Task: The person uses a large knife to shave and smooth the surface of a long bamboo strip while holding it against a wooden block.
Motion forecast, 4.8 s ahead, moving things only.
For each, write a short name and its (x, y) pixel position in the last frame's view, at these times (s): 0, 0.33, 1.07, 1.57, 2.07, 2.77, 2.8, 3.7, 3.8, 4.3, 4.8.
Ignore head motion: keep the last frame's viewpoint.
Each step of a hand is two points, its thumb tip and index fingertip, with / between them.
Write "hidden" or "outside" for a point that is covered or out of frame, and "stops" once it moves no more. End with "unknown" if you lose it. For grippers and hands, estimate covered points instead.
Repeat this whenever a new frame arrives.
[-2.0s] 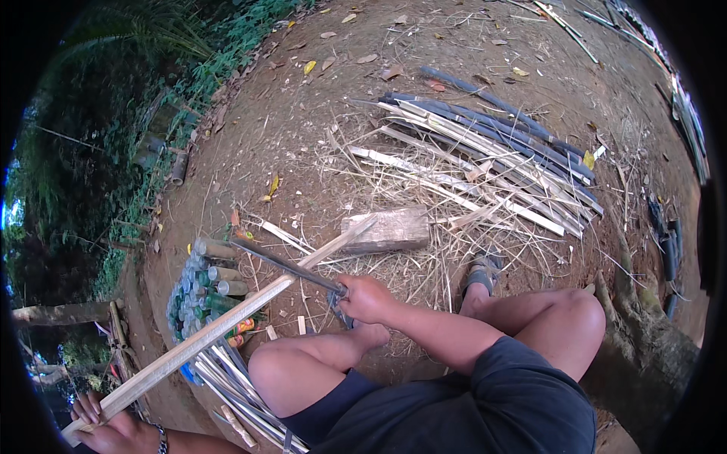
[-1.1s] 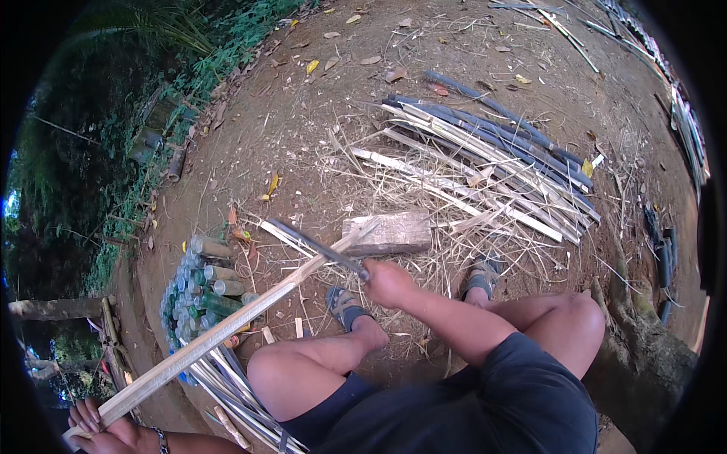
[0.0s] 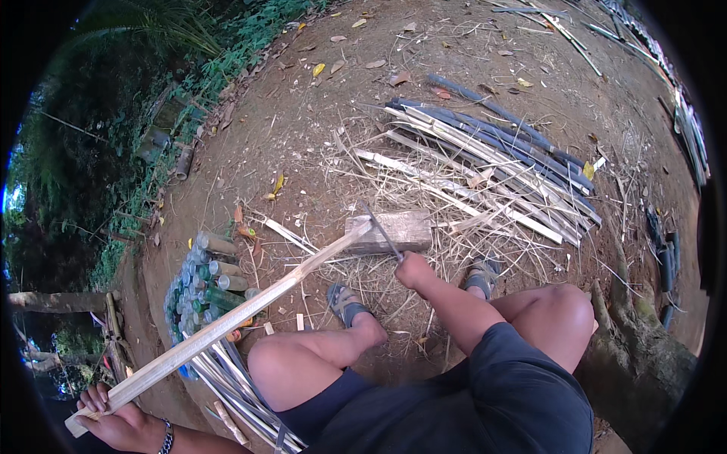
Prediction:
large knife with wooden handle: (389, 239) (395, 241) (405, 262) (434, 276) (436, 247) (546, 269) (546, 270) (537, 275) stops
pale bamboo strip: (236, 317) (236, 324) (263, 324) (229, 377) (238, 408) hidden hidden hidden hidden hidden hidden
left hand: (76, 415)/(85, 404) (86, 410)/(97, 408) (215, 363)/(217, 356) (252, 432)/(255, 424) (305, 378)/(312, 379) (322, 328)/(325, 331) (314, 327)/(317, 330) (374, 274)/(375, 252) (374, 266)/(371, 245) (368, 274)/(365, 252) (363, 278)/(363, 254)
right hand: (401, 267)/(404, 264) (406, 267)/(410, 262) (402, 281)/(406, 280) (442, 288)/(444, 288) (468, 256)/(472, 248) (540, 300)/(546, 304) (538, 302)/(543, 306) (528, 199)/(530, 191) (513, 174)/(512, 168) (486, 166)/(484, 163) (485, 169)/(487, 167)

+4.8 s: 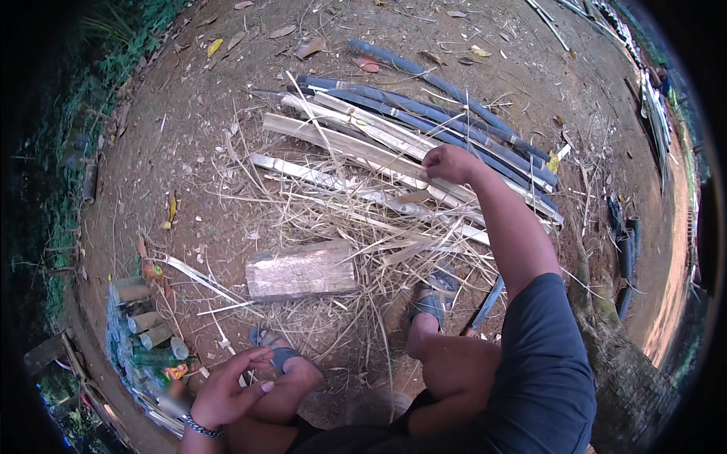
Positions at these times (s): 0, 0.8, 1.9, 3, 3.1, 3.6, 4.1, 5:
large knife with wooden handle: (486, 306) (486, 306) (484, 298) (525, 289) (552, 279) (332, 294) (314, 274) (312, 280)
bamboo strip with dark outer skin: (392, 166) (601, 70) (179, 343) (155, 402) (157, 410) (178, 435) (191, 424) (189, 432)
left hand: (271, 388)/(265, 352) (296, 427)/(291, 385) (94, 425)/(95, 395) unknown

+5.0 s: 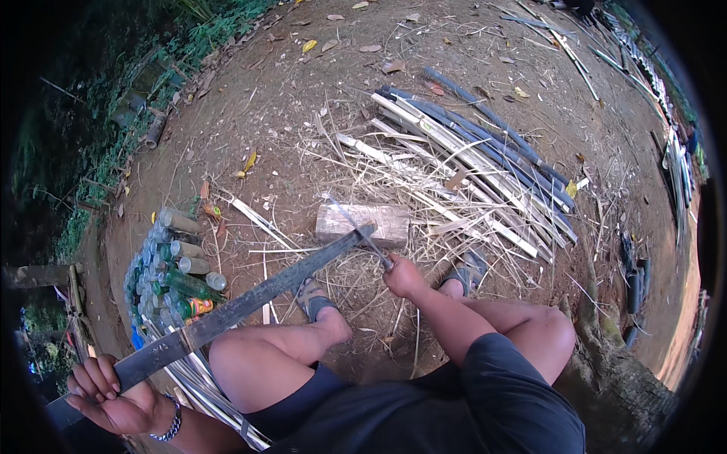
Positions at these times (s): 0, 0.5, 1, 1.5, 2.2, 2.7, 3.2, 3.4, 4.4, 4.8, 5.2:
large knife with wooden handle: (366, 239) (356, 248) (379, 242) (385, 248) (417, 239) (387, 248) (249, 316) (257, 324) (298, 271) (349, 248) (391, 244)
bamboo strip with dark outer skin: (231, 313) (227, 309) (220, 303) (216, 307) (187, 327) (172, 348) (184, 385) (185, 404) (189, 378) (190, 354) (190, 358)
left hand: (74, 402)/(92, 404) (71, 370)/(88, 370) (64, 352)/(73, 345) (66, 355)/(75, 350) (71, 394)/(78, 369) (57, 392)/(64, 377) (94, 450)/(99, 425) outside/(114, 441) unknown
right hand: (389, 273)/(390, 265) (373, 280)/(377, 272) (387, 274)/(390, 271) (389, 279)/(392, 272) (412, 266)/(416, 265) (389, 285)/(395, 276) (307, 357)/(307, 341) (316, 364)/(315, 350) (349, 311)/(352, 305) (383, 282)/(385, 275) (408, 277)/(412, 275)

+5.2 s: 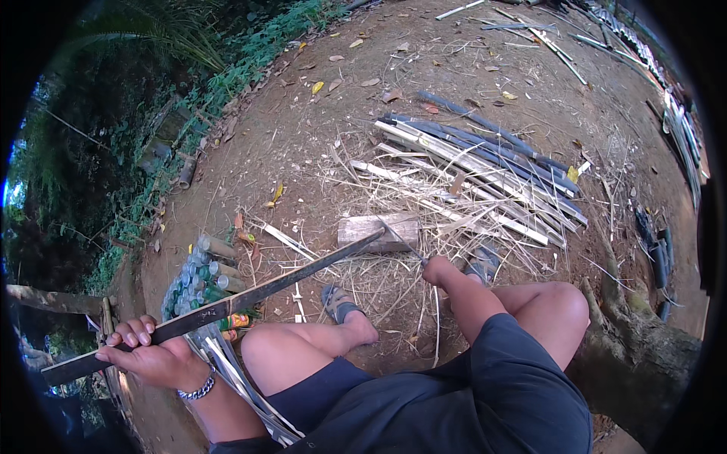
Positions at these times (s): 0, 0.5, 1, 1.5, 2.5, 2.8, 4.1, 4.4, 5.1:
large knife with wooden handle: (407, 245) (373, 253) (384, 261) (381, 252) (408, 250) (309, 274) (349, 253) (394, 248) (317, 264)
bamboo strip with dark outer skin: (225, 306) (215, 315) (220, 333) (231, 311) (225, 306) (235, 308) (242, 291) (240, 292) (232, 305)
left hand: (100, 356)/(117, 339) (105, 362)/(123, 345) (115, 383)/(143, 370) (106, 367)/(132, 356) (108, 374)/(118, 340) (122, 384)/(137, 346) (102, 354)/(122, 327) (104, 354)/(124, 326) (123, 378)/(133, 336)
right hand: (425, 273)/(429, 272) (388, 291)/(393, 279) (398, 293)/(402, 288) (405, 288)/(405, 282) (416, 273)/(420, 272) (349, 307)/(350, 301) (383, 280)/(384, 274) (412, 275)/(413, 271) (356, 301)/(358, 295)

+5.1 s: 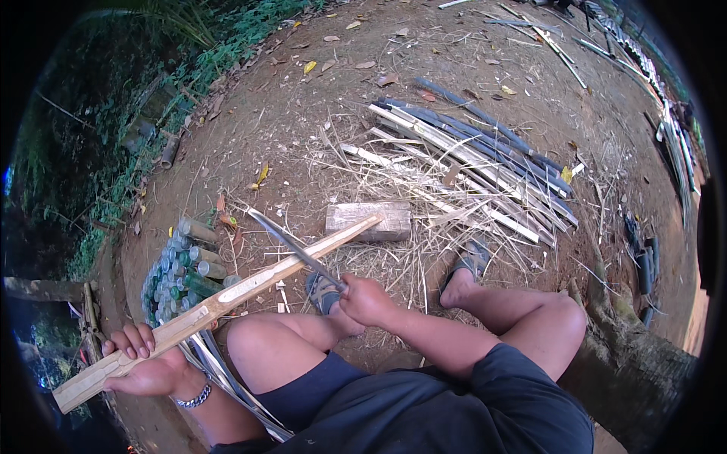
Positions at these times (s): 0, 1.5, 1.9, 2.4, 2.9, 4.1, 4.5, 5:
large knife with wooden handle: (304, 257) (388, 242) (398, 244) (349, 254) (331, 237) (342, 247) (382, 235) (393, 235)
bamboo strip with dark outer skin: (216, 305) (221, 298) (218, 300) (217, 313) (215, 320) (230, 307) (240, 288) (236, 290)
left hand: (105, 391)/(112, 344) (96, 383)/(109, 339) (95, 388)/(104, 342) (107, 400)/(111, 349) (116, 411)/(118, 367) (107, 417)/(120, 379) (94, 401)/(113, 364) (88, 388)/(109, 357)
right hand: (345, 297)/(347, 289) (403, 273)/(406, 270) (410, 273)/(413, 271) (374, 288)/(378, 282) (358, 281)/(363, 273) (373, 281)/(374, 274) (393, 274)/(395, 268) (403, 265)/(406, 259)

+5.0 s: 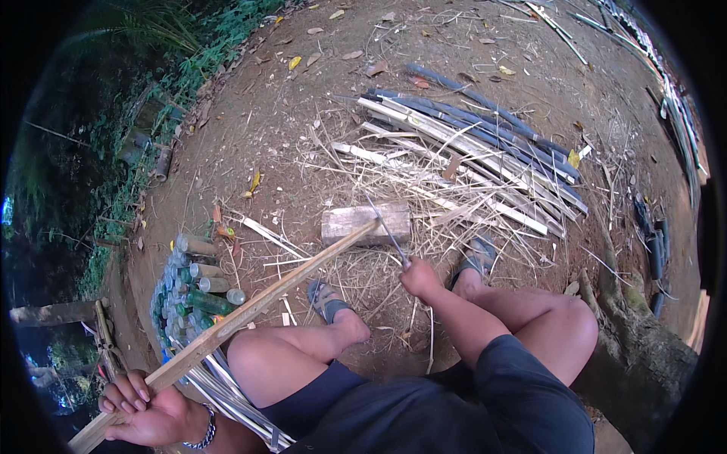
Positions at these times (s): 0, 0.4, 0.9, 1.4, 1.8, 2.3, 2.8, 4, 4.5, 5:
large knife with wooden handle: (392, 238) (349, 237) (397, 234) (326, 257) (370, 249) (351, 244) (400, 232) (266, 59) (396, 130) (347, 230)
bamboo strip with dark outer skin: (227, 327) (224, 328) (218, 336) (220, 358) (225, 361) (228, 337) (209, 334) (201, 155) (95, 369) (157, 387)
left hand: (106, 435)/(118, 409) (109, 434)/(117, 405) (111, 431)/(120, 401) outside/(145, 435) outside/(150, 438) (119, 450)/(131, 427) (110, 424)/(121, 400) (173, 188)/(178, 133) unknown
right hand: (405, 270)/(408, 262) (380, 269)/(383, 263) (409, 264)/(414, 259) (358, 300)/(363, 290) (381, 288)/(383, 280) (385, 273)/(387, 264) (407, 262)/(411, 260) (238, 203)/(264, 156) (384, 213)/(398, 186) (370, 285)/(381, 266)

